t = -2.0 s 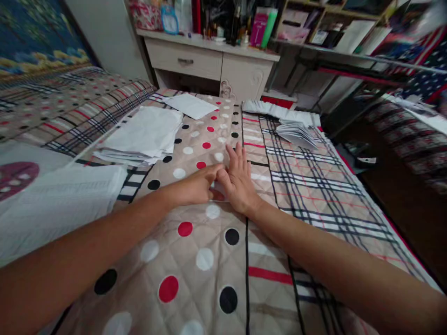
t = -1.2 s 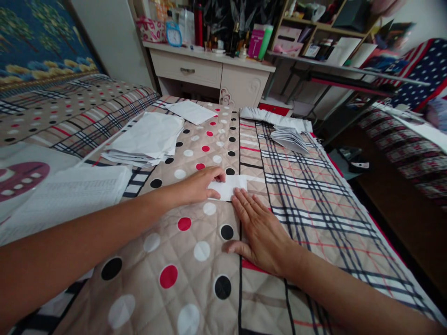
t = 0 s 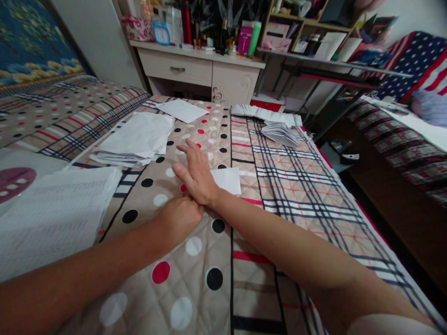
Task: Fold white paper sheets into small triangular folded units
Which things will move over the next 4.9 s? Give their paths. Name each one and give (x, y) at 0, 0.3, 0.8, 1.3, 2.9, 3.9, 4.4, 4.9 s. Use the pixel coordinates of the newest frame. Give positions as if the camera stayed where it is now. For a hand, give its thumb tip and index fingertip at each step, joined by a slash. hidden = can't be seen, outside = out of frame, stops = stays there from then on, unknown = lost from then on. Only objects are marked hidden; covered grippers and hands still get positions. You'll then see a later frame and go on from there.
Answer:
white paper sheet with creases: (223, 181) (222, 182) (217, 184) (221, 180) (224, 148) (228, 138) (226, 134) (228, 129)
left hand: (204, 207)/(208, 208) (197, 205)/(207, 199) (240, 226)/(235, 193) (217, 223)/(207, 195) (226, 148)/(219, 146) (229, 147)/(225, 152) (218, 136)/(218, 151) (233, 144)/(227, 153)
right hand: (170, 165)/(177, 147) (191, 178)/(200, 158) (227, 172)/(229, 161) (200, 173)/(197, 155) (242, 134)/(236, 138) (233, 145)/(235, 150) (237, 143)/(234, 156) (242, 142)/(234, 154)

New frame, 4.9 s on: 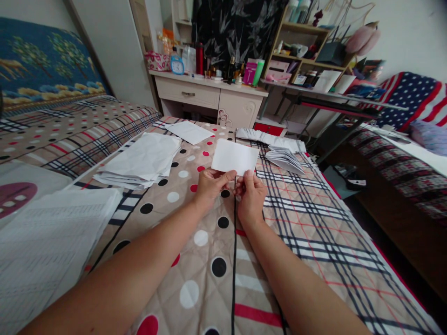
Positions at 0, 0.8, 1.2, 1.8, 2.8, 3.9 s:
white paper sheet with creases: (235, 157) (234, 161) (226, 160) (228, 167) (224, 173) (239, 173)
left hand: (239, 173)/(232, 180) (210, 158)/(215, 175) (233, 168)/(226, 187) (235, 174)/(222, 187) (213, 159)/(208, 175) (239, 192)/(236, 165)
right hand: (248, 171)/(240, 182) (246, 172)/(239, 186) (232, 174)/(230, 190) (249, 168)/(244, 190) (234, 176)/(242, 196) (253, 171)/(240, 192)

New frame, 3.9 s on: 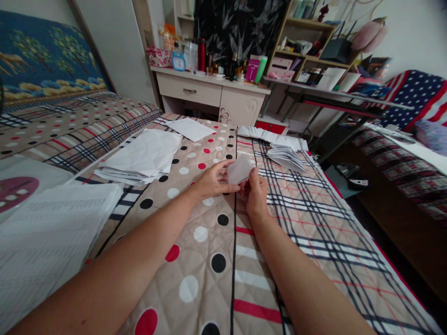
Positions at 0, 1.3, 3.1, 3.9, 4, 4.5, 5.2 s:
white paper sheet with creases: (240, 170) (230, 177) (237, 172) (232, 170) (235, 174) hidden hidden
white paper sheet with printed table: hidden hidden hidden (234, 173) (237, 177) (234, 192) (235, 182)
left hand: (240, 189)/(237, 162) (226, 164)/(221, 174) (235, 179)/(239, 172) (209, 159)/(206, 152) (209, 160)/(202, 151) (217, 165)/(216, 152) (215, 164)/(211, 151)

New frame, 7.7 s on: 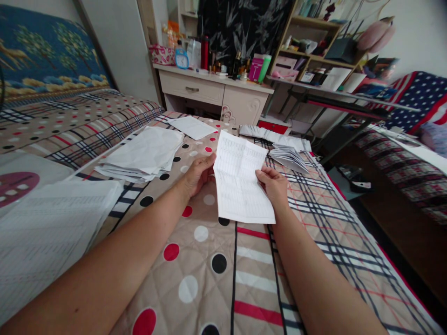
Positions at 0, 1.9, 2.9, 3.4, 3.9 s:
white paper sheet with creases: hidden (219, 157) (230, 163) hidden hidden
white paper sheet with printed table: (242, 177) hidden hidden (233, 172) (232, 172)
right hand: (255, 171)/(260, 169) (224, 186)/(221, 180) (255, 166)/(247, 179) (259, 166)/(256, 168) (260, 166)/(255, 168)

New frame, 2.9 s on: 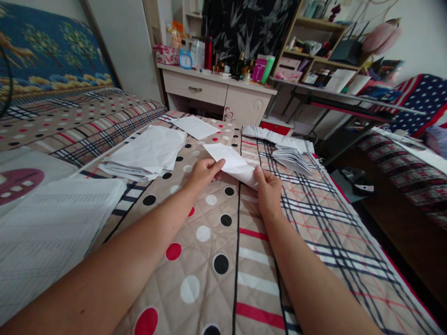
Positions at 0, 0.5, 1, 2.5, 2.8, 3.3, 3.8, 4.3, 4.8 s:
white paper sheet with creases: (233, 164) hidden hidden (237, 168) (239, 171) (233, 174) (238, 177) stops
left hand: (225, 160)/(223, 171) (217, 158)/(218, 165) (215, 157)/(212, 169) (204, 142)/(219, 155) (219, 157)/(215, 159) (222, 159)/(219, 161) (231, 175)/(231, 171) (230, 180)/(232, 178) (232, 177)/(233, 176)
right hand: (258, 167)/(250, 180) (262, 167)/(258, 168) (263, 167)/(258, 169) (271, 166)/(271, 175) (272, 168)/(272, 176) (260, 170)/(262, 165) (238, 171)/(237, 171) (231, 179)/(232, 171) (237, 173)/(229, 170)

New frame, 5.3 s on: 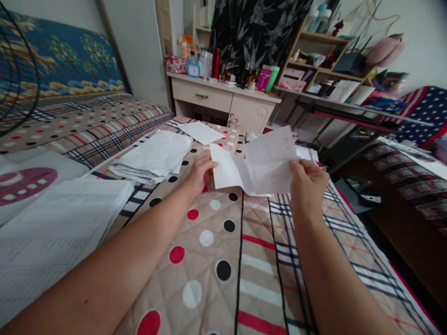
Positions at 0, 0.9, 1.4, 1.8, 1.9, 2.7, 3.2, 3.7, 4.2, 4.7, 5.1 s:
white paper sheet with creases: (229, 171) (174, 148) stops
white paper sheet with printed table: (270, 163) (245, 168) (242, 217) (239, 200) (236, 183) (236, 194) (233, 193) (241, 169) (240, 178) (240, 179) (237, 180)
left hand: (218, 163)/(219, 160) (211, 149)/(223, 158) (236, 187)/(239, 169) (235, 190)/(233, 180) (231, 178)/(227, 171) (221, 161)/(226, 162) (231, 173)/(229, 165) (218, 172)/(229, 177) (218, 182)/(233, 186) stops
right hand: (290, 164)/(286, 172) (272, 175)/(268, 169) (267, 184)/(264, 180) (268, 172)/(265, 171) (263, 176)/(260, 173) (252, 186)/(252, 181) (250, 189)/(252, 182) (262, 187)/(255, 189) (253, 194)/(245, 195) (252, 196)/(246, 197) (238, 200)/(234, 200)

